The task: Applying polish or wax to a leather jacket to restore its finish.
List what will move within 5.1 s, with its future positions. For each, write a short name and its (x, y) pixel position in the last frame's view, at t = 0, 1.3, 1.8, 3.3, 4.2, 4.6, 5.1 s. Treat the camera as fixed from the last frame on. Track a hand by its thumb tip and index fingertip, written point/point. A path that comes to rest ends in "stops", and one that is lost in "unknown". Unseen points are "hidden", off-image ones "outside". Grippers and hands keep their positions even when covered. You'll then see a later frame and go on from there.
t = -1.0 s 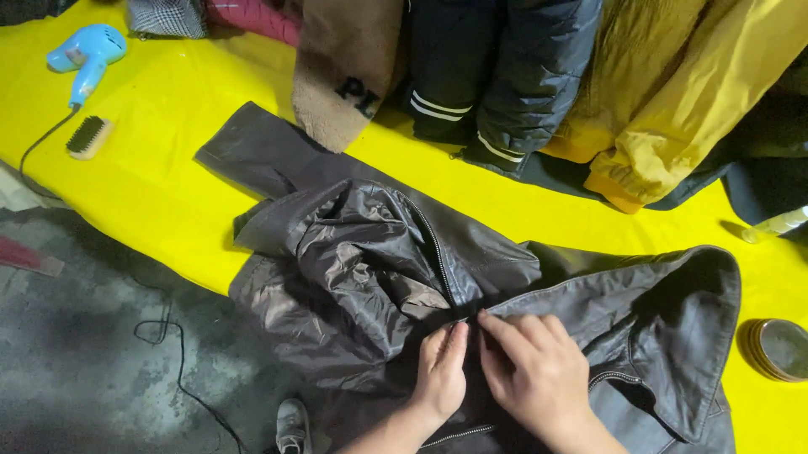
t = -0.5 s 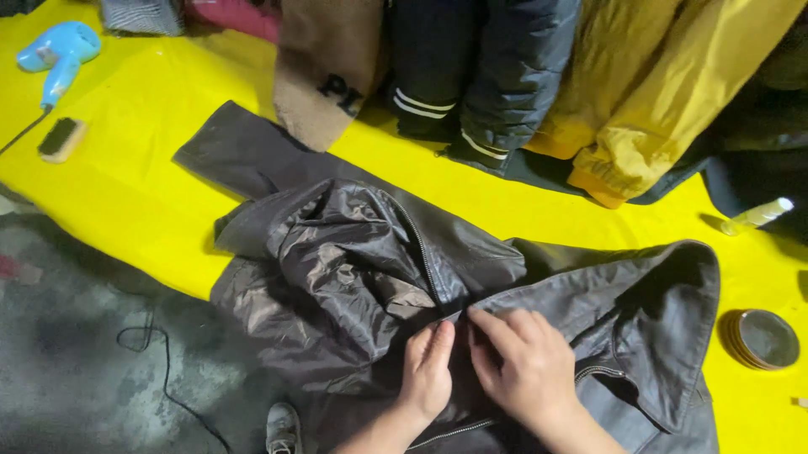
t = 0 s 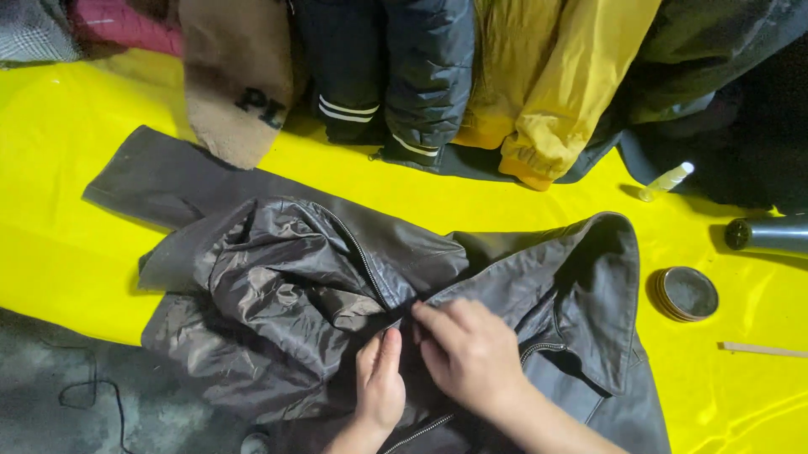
small brown polishing sponge: hidden (496, 281) (496, 285) (472, 287) (473, 293) (474, 295) (469, 299)
left hand: (391, 331)/(415, 337) (386, 334)/(407, 314) (407, 336)/(419, 319) (406, 338)/(420, 324) stops
right hand: (423, 329)/(418, 306) (499, 282)/(498, 263) (498, 289)/(502, 268) (481, 290)/(479, 268) (474, 295)/(472, 273) (467, 305)/(471, 274) (467, 305)/(469, 279)

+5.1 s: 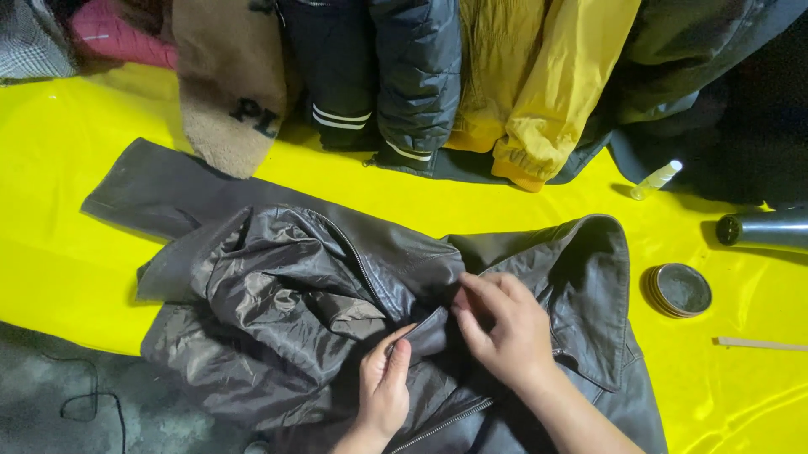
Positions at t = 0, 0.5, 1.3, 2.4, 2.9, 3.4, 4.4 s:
dark brown leather jacket: (404, 328) (393, 327) (398, 333) (414, 338) (422, 304) (408, 320) (402, 334)
small brown polishing sponge: (463, 299) (483, 294) (724, 270) (628, 347) hidden hidden hidden
left hand: (403, 341)/(419, 327) (395, 342)/(410, 328) (385, 343)/(391, 326) (373, 269)/(368, 268) (178, 86)/(192, 94) unknown
right hand: (461, 304)/(463, 278) (483, 302)/(482, 274) (721, 266)/(733, 253) (635, 353)/(631, 342) (680, 334)/(679, 324) (766, 289)/(767, 269) (655, 343)/(648, 335)

